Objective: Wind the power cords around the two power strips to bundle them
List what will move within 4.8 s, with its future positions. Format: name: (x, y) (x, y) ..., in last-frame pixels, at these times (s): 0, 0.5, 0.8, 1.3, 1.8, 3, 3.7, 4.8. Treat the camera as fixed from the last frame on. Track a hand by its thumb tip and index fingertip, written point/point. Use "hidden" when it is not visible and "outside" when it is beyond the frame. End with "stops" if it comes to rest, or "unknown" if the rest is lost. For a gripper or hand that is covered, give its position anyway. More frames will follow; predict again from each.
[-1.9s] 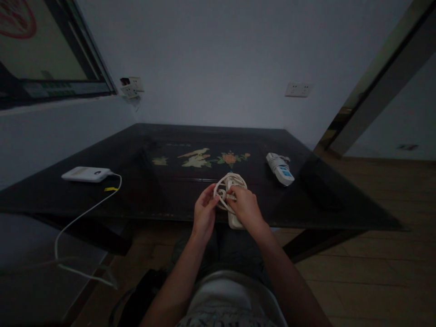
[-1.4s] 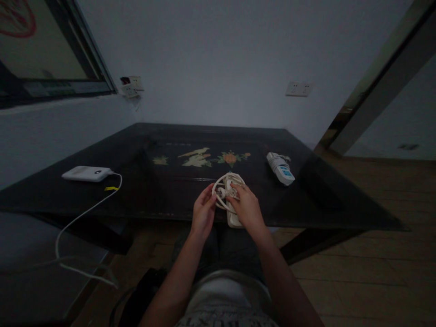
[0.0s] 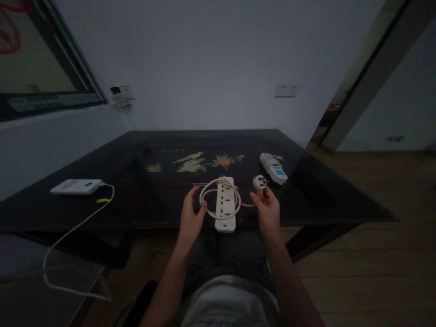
left hand: (207, 202)/(200, 188) (229, 215)/(232, 203) (235, 219)/(234, 196) (221, 215)/(221, 193) (213, 219)/(214, 193) (217, 191)/(221, 190) (221, 193)/(221, 183) (220, 192)/(220, 185)
right hand: (251, 193)/(254, 184) (263, 193)/(263, 187) (265, 193)/(263, 189) (263, 196)/(263, 197) (280, 178)/(280, 180) (253, 165)/(252, 166) (235, 181)/(232, 184) (244, 182)/(242, 182)

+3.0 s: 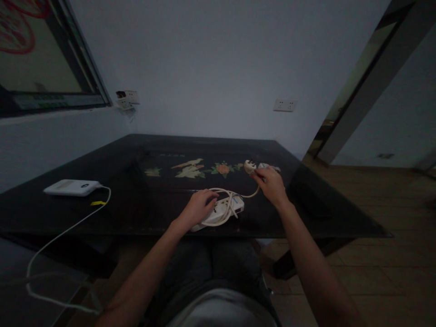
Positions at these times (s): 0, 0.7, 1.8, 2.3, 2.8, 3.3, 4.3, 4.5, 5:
white power strip with cream cord: (219, 213) (220, 212) (219, 212) (219, 213) (221, 213) (225, 212) (239, 198) stops
left hand: (216, 199)/(220, 198) (219, 202)/(220, 191) (218, 200)/(219, 193) (218, 200)/(219, 195) (217, 198)/(215, 195) (205, 191)/(203, 193) (167, 186)/(162, 183) (166, 187)/(162, 182) (158, 194)/(156, 191)
right hand: (252, 175)/(251, 176) (233, 189)/(230, 192) (243, 192)/(241, 191) (235, 214)/(231, 193) (240, 216)/(232, 197) (245, 216)/(238, 199) (255, 205)/(252, 191) stops

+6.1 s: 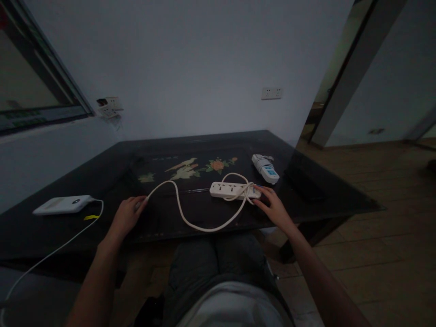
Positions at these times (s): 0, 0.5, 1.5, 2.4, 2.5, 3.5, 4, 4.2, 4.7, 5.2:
left hand: (146, 202)/(147, 198) (210, 234)/(214, 223) (230, 226)/(233, 224) (234, 214)/(235, 216) (236, 212)/(237, 213) (213, 188)/(215, 185) (203, 217)/(199, 216) (207, 219)/(202, 220) (217, 219)/(214, 221) (234, 222)/(232, 222)
right hand: (255, 199)/(254, 187) (253, 197)/(253, 186) (258, 196)/(257, 190) (255, 199)/(258, 205) (252, 201)/(256, 206) (259, 207)/(260, 209) (271, 199)/(269, 201) (274, 191)/(271, 194) (273, 188)/(268, 190) (259, 205)/(256, 201)

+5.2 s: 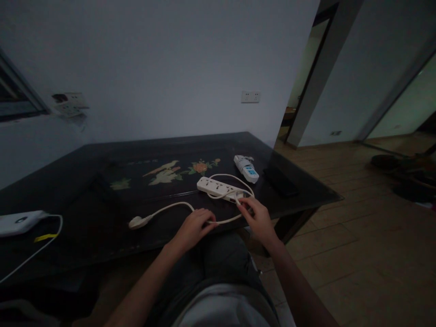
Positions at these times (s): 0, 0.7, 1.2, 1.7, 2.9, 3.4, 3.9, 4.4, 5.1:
white power strip with cream cord: (221, 190) (219, 190) (220, 189) (221, 189) hidden (172, 205) (175, 205) stops
left hand: (216, 224)/(214, 225) (163, 222)/(168, 220) (188, 191)/(191, 189) (223, 204)/(229, 184) (159, 185)/(164, 170) (155, 180)/(154, 175) (122, 170)/(122, 177) (130, 188)/(129, 196) (132, 201)/(134, 201)
right hand: (240, 205)/(237, 202) (168, 212)/(160, 207) (180, 242)/(167, 245) (342, 224)/(307, 221) unknown

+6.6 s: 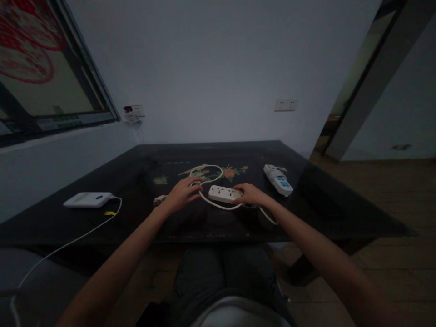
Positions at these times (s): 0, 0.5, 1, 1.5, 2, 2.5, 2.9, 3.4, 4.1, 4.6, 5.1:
left hand: (200, 195)/(202, 192) (205, 193)/(207, 191) (208, 184)/(210, 182) (208, 180)/(209, 179) (199, 173)/(200, 174) (205, 180)/(205, 179) (209, 194)/(212, 194) (229, 198)/(231, 194) (205, 198)/(215, 196) (205, 227)/(213, 205) (214, 212)/(219, 199)
right hand: (235, 202)/(232, 191) (242, 191)/(238, 187) (282, 211)/(278, 212) (281, 197)/(276, 201) (284, 197)/(282, 187) (280, 186)/(278, 180) (276, 180)/(274, 176) (270, 181)/(272, 179) (285, 202)/(280, 200) (282, 228)/(270, 223) (285, 222)/(281, 203)

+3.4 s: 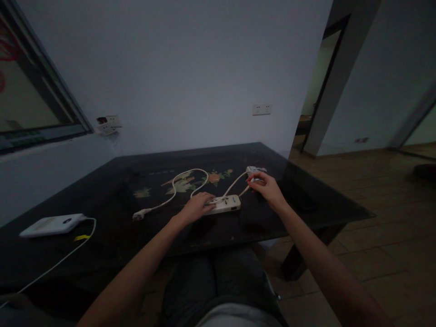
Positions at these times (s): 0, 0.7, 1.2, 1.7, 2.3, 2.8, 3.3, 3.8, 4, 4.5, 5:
white power strip with cream cord: (217, 205) (216, 203) (216, 203) (216, 203) (216, 203) (216, 203) (215, 199) (201, 153) (193, 130) (121, 93) (110, 107)
left hand: (212, 204)/(215, 199) (188, 206)/(198, 203) (190, 237)/(197, 213) (196, 220)/(201, 206) (213, 226)/(217, 220) (213, 203)/(215, 196) (219, 209)/(215, 195) (206, 165)/(199, 144) (200, 145)/(191, 122) (142, 106)/(121, 83) (134, 119)/(115, 104)
right hand: (247, 183)/(250, 180) (264, 201)/(259, 200) (265, 227)/(253, 223) (264, 221)/(260, 203) (260, 212)/(251, 204) (259, 230)/(247, 228) (259, 229)/(248, 228) (261, 171)/(250, 166) (247, 166)/(223, 179) (257, 97)/(257, 115) outside/(270, 30)

